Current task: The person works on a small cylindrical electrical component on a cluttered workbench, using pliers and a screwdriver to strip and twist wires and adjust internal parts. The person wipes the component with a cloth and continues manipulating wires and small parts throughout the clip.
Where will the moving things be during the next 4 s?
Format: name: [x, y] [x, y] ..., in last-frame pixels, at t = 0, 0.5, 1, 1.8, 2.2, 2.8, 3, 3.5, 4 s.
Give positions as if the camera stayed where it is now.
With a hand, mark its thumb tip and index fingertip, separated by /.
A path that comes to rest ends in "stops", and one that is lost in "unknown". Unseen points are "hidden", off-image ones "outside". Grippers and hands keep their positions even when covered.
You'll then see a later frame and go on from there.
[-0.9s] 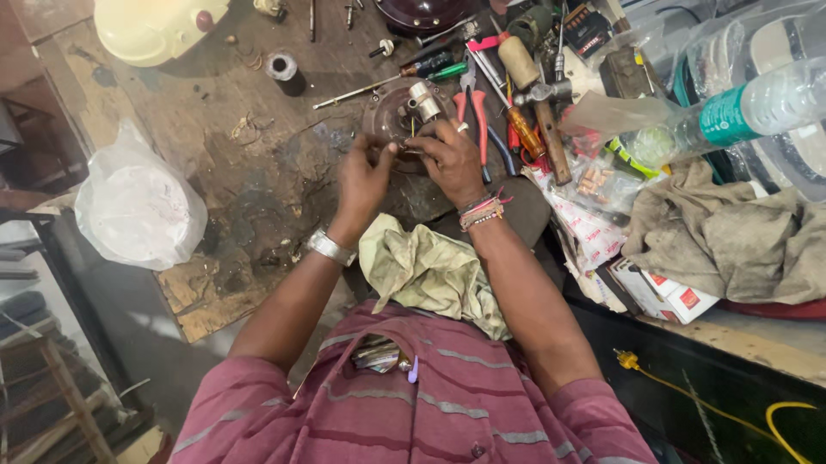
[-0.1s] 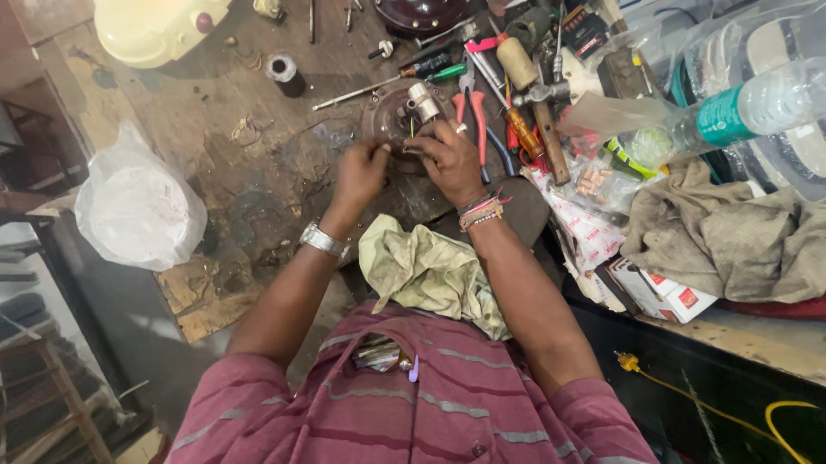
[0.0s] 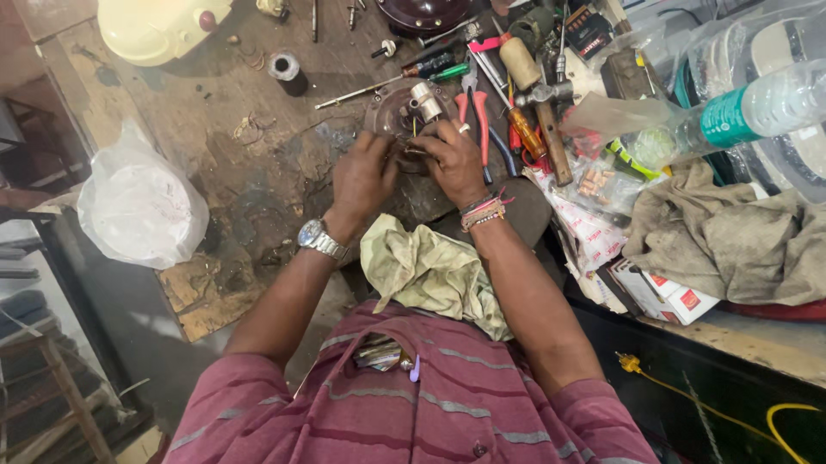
left hand: [393, 157]/[390, 144] [404, 159]/[401, 147] [402, 156]/[393, 144] [397, 161]/[400, 144] [399, 139]/[403, 150] [404, 150]/[402, 140] [404, 153]/[402, 143] [389, 153]/[388, 142] [402, 156]/[396, 146]

